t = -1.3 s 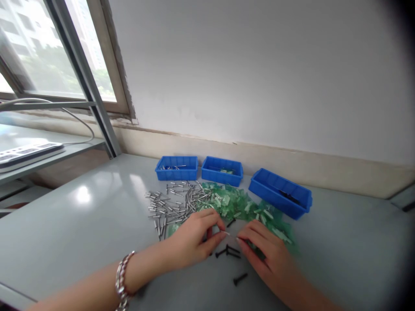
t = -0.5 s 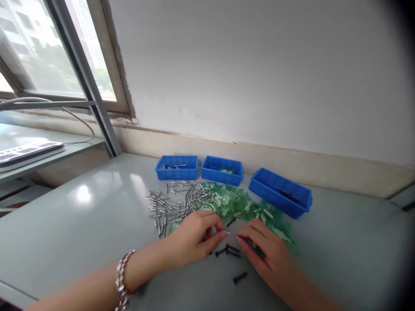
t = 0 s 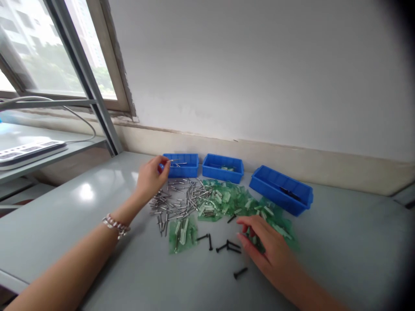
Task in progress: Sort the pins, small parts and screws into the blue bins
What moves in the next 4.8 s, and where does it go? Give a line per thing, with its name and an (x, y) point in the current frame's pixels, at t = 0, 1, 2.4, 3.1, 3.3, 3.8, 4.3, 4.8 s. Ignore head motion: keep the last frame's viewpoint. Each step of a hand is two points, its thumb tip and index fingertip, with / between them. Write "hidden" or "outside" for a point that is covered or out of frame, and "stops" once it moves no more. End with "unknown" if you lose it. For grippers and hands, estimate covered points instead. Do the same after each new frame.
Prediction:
silver metal pin: hidden hidden hidden hidden hidden (208, 205) (222, 236) (229, 236)
left hand: (171, 164)/(169, 165) (162, 166)/(160, 164) (175, 189)/(178, 190) (175, 188)/(177, 188) (173, 189)/(178, 188) (202, 206)/(208, 203) (226, 242)/(231, 235) (228, 243)/(232, 236)
right hand: (243, 234)/(236, 225) (242, 236)/(235, 228) (242, 237)/(235, 238) (242, 237)/(235, 238) (242, 236)/(235, 238) (242, 234)/(236, 234) (237, 243)/(231, 238) (238, 241)/(232, 243)

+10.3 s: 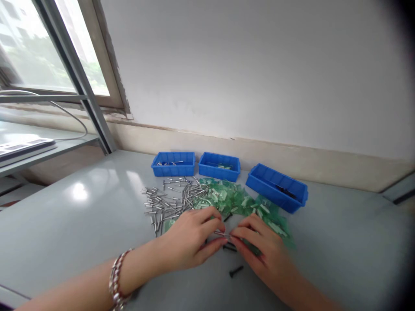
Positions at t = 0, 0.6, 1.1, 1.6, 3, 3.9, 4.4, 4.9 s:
silver metal pin: (223, 234) (225, 235) (223, 233) (218, 225) hidden hidden hidden hidden
left hand: (223, 242)/(225, 234) (223, 240)/(224, 235) (222, 239)/(226, 233) (217, 228)/(221, 223) (160, 164)/(157, 162) (168, 189)/(164, 191) (168, 187)/(168, 183) (164, 187)/(166, 189)
right hand: (237, 239)/(230, 241) (236, 239)/(229, 238) (236, 239)/(230, 238) (238, 235)/(232, 225) (241, 235)/(231, 228) (241, 235)/(231, 229) (240, 236)/(230, 231) (240, 236)/(232, 235)

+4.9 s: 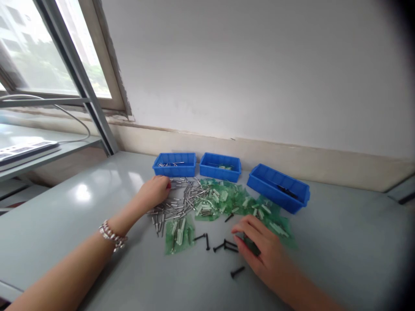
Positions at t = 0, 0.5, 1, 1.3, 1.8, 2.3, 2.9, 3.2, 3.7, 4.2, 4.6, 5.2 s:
silver metal pin: hidden hidden (167, 180) (171, 179) (224, 223) (226, 231) stops
left hand: (166, 188)/(168, 189) (163, 188)/(165, 186) (159, 183)/(164, 182) (166, 180)/(171, 178) (213, 223)/(219, 222) (218, 232)/(224, 232) (223, 239)/(224, 231) stops
right hand: (241, 236)/(232, 235) (240, 236)/(232, 236) (241, 237)/(231, 236) (241, 237)/(232, 236) (237, 236)/(232, 222) (239, 236)/(233, 236) stops

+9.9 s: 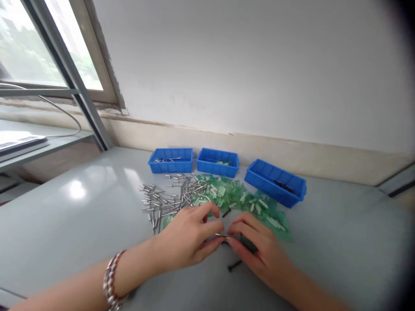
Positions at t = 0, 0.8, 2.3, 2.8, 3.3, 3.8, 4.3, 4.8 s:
silver metal pin: (223, 235) (222, 231) (224, 232) (221, 232) (223, 230) (219, 228) stops
left hand: (222, 239)/(218, 236) (222, 237)/(223, 229) (220, 236)/(222, 232) (222, 238)/(224, 230) (220, 234)/(223, 230) (219, 231)/(222, 228) (218, 229)/(222, 226) (217, 230)/(220, 229)
right hand: (232, 238)/(228, 240) (234, 234)/(227, 238) (234, 236)/(227, 239) (235, 235)/(227, 237) (233, 236)/(228, 236) (235, 233)/(227, 229) (235, 234)/(230, 237) (236, 234)/(229, 237)

